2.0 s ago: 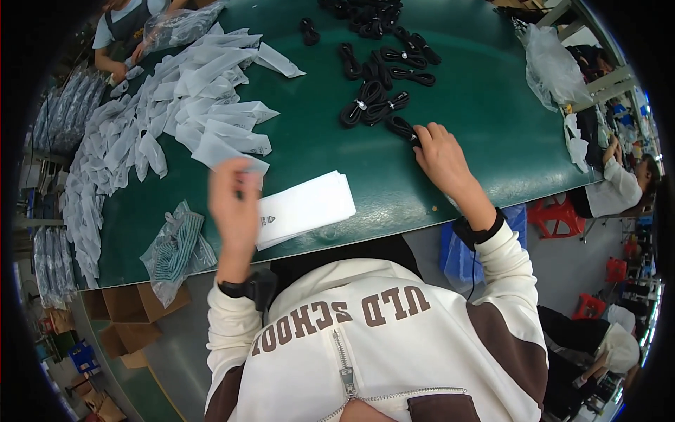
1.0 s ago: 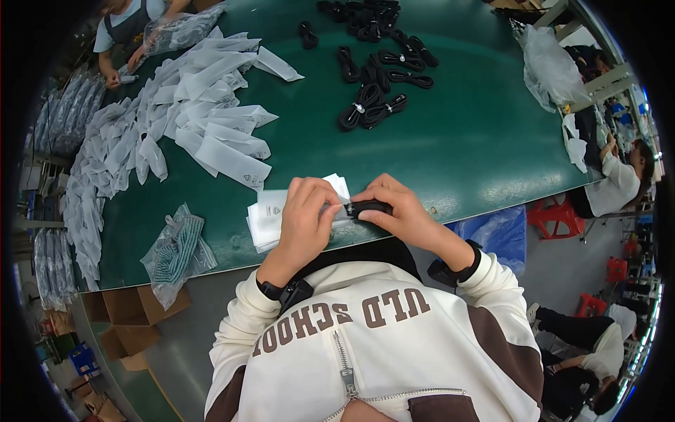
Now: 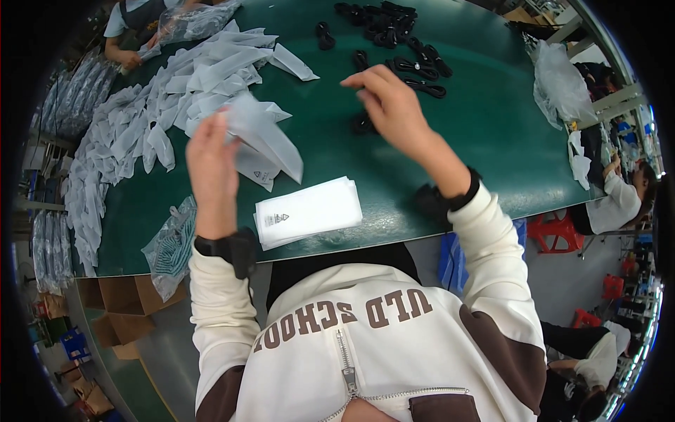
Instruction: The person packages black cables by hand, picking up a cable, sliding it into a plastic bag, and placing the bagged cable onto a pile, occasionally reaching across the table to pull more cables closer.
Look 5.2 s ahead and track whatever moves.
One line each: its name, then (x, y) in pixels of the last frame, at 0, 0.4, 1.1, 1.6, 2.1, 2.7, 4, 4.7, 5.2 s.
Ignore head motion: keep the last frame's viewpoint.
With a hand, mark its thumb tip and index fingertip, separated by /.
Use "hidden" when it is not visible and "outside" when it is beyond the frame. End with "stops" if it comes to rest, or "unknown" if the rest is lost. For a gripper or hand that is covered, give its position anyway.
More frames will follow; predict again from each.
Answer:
coiled black cable: (362, 123) (362, 103) (385, 196) (375, 199) (377, 210) hidden hidden hidden hidden
coiled black cable: (405, 121) (405, 121) (405, 121) (405, 121) (405, 121) (408, 121) (376, 210) hidden hidden
coiled black cable: (394, 97) (394, 97) (394, 97) (394, 97) (394, 97) (394, 97) (394, 97) (395, 96) (385, 183)
frosted plastic bag: (264, 135) (244, 133) (244, 133) (244, 133) (244, 133) hidden hidden hidden hidden
frosted plastic bag: (308, 212) (303, 212) (305, 213) (304, 211) (312, 189) (259, 126) (263, 110) stops
frosted plastic bag: hidden hidden hidden hidden hidden (310, 211) (315, 214) (247, 126) (247, 126)
left hand: (230, 120)/(236, 111) (344, 210)/(342, 196) (344, 203)/(340, 201) (339, 206)/(337, 201) (352, 210)/(350, 207) (227, 117)/(228, 110) (349, 207)/(346, 204) (325, 191)/(320, 177) (345, 209)/(340, 207)
right hand: (360, 103)/(348, 90) (381, 109)/(378, 97) (406, 205)/(399, 193) (395, 208)/(390, 199) (381, 217)/(377, 211) (390, 140)/(394, 116) (377, 213)/(368, 197) (392, 115)/(400, 104) (411, 193)/(408, 187)

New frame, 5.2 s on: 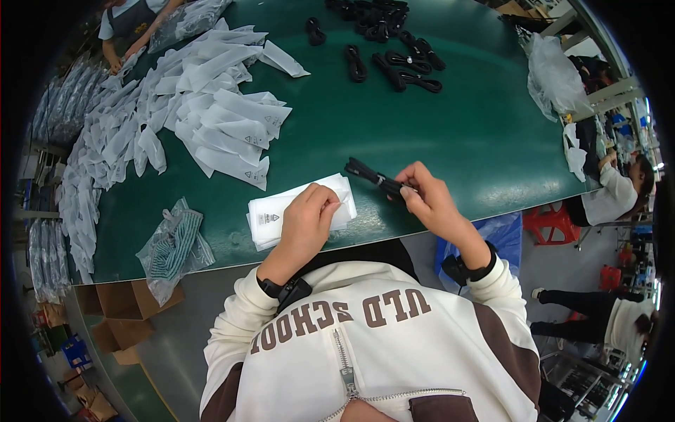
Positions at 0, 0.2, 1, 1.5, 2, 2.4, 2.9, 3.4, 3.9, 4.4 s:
coiled black cable: (378, 179) (381, 200) (333, 168) hidden hidden hidden hidden hidden hidden hidden
coiled black cable: (389, 72) (389, 72) (389, 72) (389, 81) (382, 190) (373, 215) hidden hidden hidden hidden
coiled black cable: (355, 63) (355, 63) (355, 63) (355, 63) (355, 63) (355, 63) (355, 63) (369, 85) (377, 190) (364, 203)
frosted plastic bag: (299, 211) (300, 210) (316, 191) (292, 104) stops
frosted plastic bag: hidden hidden hidden (311, 205) (298, 211) (300, 206) (275, 164) (255, 115) stops
left hand: (338, 206)/(333, 204) (334, 203)/(329, 201) (305, 166)/(307, 167) (318, 188)/(314, 174) (333, 199)/(330, 197) (342, 205)/(341, 203) (262, 137)/(264, 134) (340, 206)/(339, 197) (333, 197)/(328, 195) (340, 200)/(338, 198)
right hand: (404, 188)/(401, 182) (407, 202)/(403, 196) (362, 174)/(355, 153) (391, 96)/(395, 85) (404, 202)/(398, 186) (384, 220)/(375, 203) (350, 124)/(341, 101) (373, 97)/(378, 88) (404, 194)/(397, 192) (372, 206)/(363, 196)

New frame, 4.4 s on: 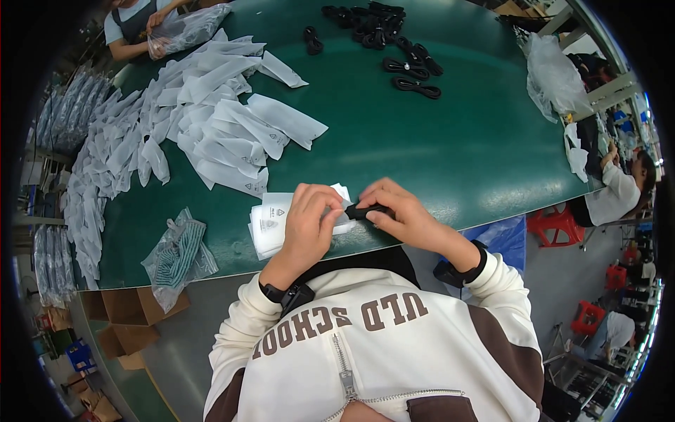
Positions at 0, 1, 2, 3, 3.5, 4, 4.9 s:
coiled black cable: (417, 88) (403, 111) (354, 200) hidden hidden hidden hidden
coiled black cable: (406, 69) (406, 69) (406, 69) (377, 179) (373, 209) (374, 222) hidden
pile of bagged cables: (198, 100) (198, 100) (198, 100) (198, 100) (198, 100) (198, 100) (207, 117)
frosted plastic bag: (298, 209) (254, 132) (254, 132) (254, 132) (254, 132) (254, 132) hidden
frosted plastic bag: hidden (297, 221) (302, 215) (222, 177) (222, 177) (222, 177) hidden
left hand: (338, 209)/(337, 208) (338, 213)/(334, 205) (331, 197)/(327, 194) (341, 216)/(334, 212) (339, 215)/(336, 213) (343, 215)/(341, 214) (258, 217)/(245, 164)
right hand: (370, 214)/(362, 205) (415, 123)/(417, 111) (361, 209)/(347, 191) (395, 177)/(391, 162) (388, 217)/(385, 201) (375, 228)/(369, 213) (267, 173)/(274, 118)

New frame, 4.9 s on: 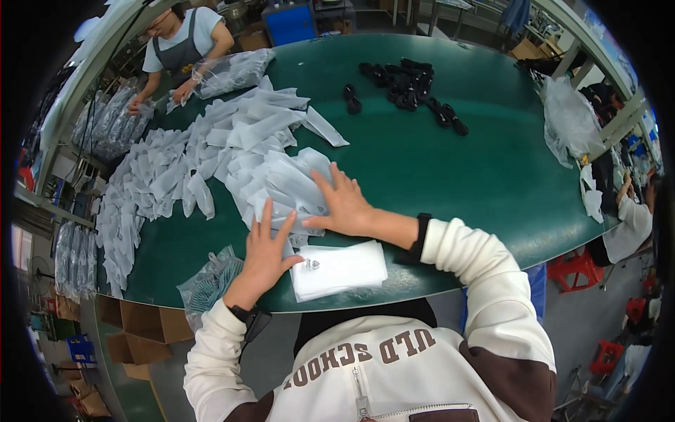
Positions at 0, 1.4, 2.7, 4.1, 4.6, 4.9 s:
coiled black cable: (352, 99) (352, 99) (347, 174) (370, 169) stops
heap of black cables: (407, 85) (401, 82) (417, 159) stops
coiled black cable: hidden hidden (424, 99) (400, 223) (393, 268) (396, 271)
pile of bagged cables: (258, 164) (228, 136) (217, 142) stops
frosted bag with cable: (324, 128) (324, 128) (319, 123) (269, 158) stops
left hand: (297, 261)/(290, 212) (244, 197)/(224, 162) (330, 177)/(336, 140) (372, 272)/(369, 262) (363, 265)/(361, 264) (371, 269)/(372, 269)
right hand: (309, 222)/(318, 172) (388, 67)/(407, 55) (423, 105)/(420, 89) (406, 234)/(406, 218) (406, 274)/(401, 261) (392, 272)/(387, 260)

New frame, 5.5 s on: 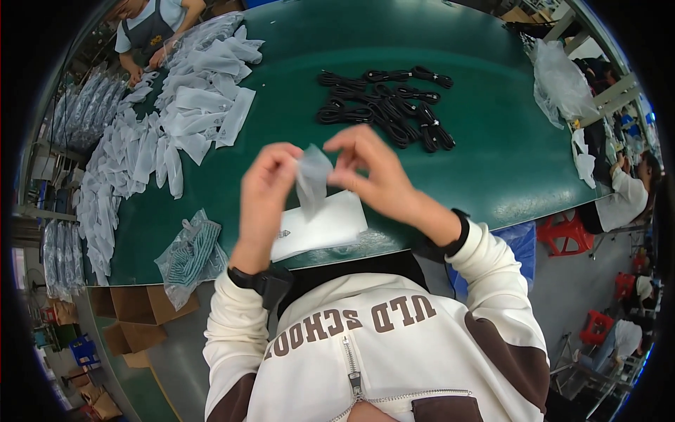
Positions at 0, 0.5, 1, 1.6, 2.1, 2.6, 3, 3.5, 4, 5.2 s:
coiled black cable: (344, 116) (354, 120) (353, 121) (353, 121) (367, 115) (381, 200) (377, 224) hidden hidden hidden
coiled black cable: (353, 96) (343, 111) (378, 213) (349, 202) hidden hidden hidden hidden hidden hidden
coiled black cable: (391, 127) (391, 127) (391, 127) (391, 127) (391, 127) (391, 127) (391, 127) (391, 127) (376, 156) (364, 226)
frosted plastic bag: (312, 179) (229, 144) stops
frosted plastic bag: (320, 225) (309, 223) (314, 223) (313, 208) (236, 172) (230, 187) stops
frosted plastic bag: hidden hidden hidden hidden (314, 224) (311, 225) (311, 224) (291, 180) (240, 165) (240, 165)
frosted plastic bag: hidden hidden hidden hidden hidden hidden hidden (322, 223) (311, 223) (302, 215)
left hand: (292, 165)/(291, 164) (347, 224)/(345, 215) (342, 218)/(338, 217) (331, 203)/(327, 201) (204, 164)/(196, 160) (345, 224)/(340, 220) (348, 223)/(345, 222) (268, 168)/(271, 165) (345, 222)/(345, 214) (335, 217)/(334, 215)
right hand: (336, 173)/(333, 149) (363, 127)/(364, 113) (401, 221)/(390, 203) (363, 210)/(346, 189) (362, 137)/(361, 118) (389, 209)/(381, 187) (377, 227)/(369, 213) (374, 164)/(369, 141) (395, 160)/(392, 147) (378, 219)/(370, 215)

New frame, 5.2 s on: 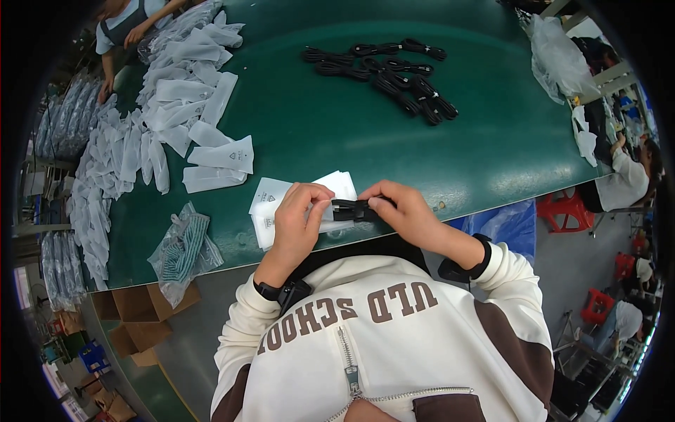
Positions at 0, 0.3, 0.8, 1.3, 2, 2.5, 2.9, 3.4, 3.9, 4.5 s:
coiled black cable: (355, 210) (363, 190) (339, 179) (352, 188) (359, 214) (324, 176) hidden hidden hidden hidden
coiled black cable: (395, 95) (395, 95) (395, 95) (395, 95) (395, 95) (395, 95) (397, 92) (379, 174) (374, 206) (298, 152)
frosted plastic bag: (290, 202) (283, 208) (301, 206) (314, 208) (301, 207) (318, 187) (241, 121) (236, 116) stops
frosted plastic bag: hidden hidden hidden hidden hidden hidden (308, 209) (303, 209) (303, 212) (296, 181)
left hand: (326, 201)/(325, 199) (317, 199)/(315, 197) (318, 198)/(315, 197) (318, 196)/(316, 196) (329, 201)/(328, 200) (306, 156)/(307, 154) (258, 147)/(252, 136) (339, 206)/(333, 203) (338, 203)/(336, 202) (279, 165)/(279, 164)
right hand: (371, 201)/(362, 197) (374, 195)/(366, 197) (340, 195)/(350, 179) (365, 200)/(372, 186) (365, 218)/(364, 204) (347, 179)/(338, 158) (406, 114)/(412, 101) (396, 189)/(393, 173) (395, 212)/(383, 195) (364, 178)/(360, 150)

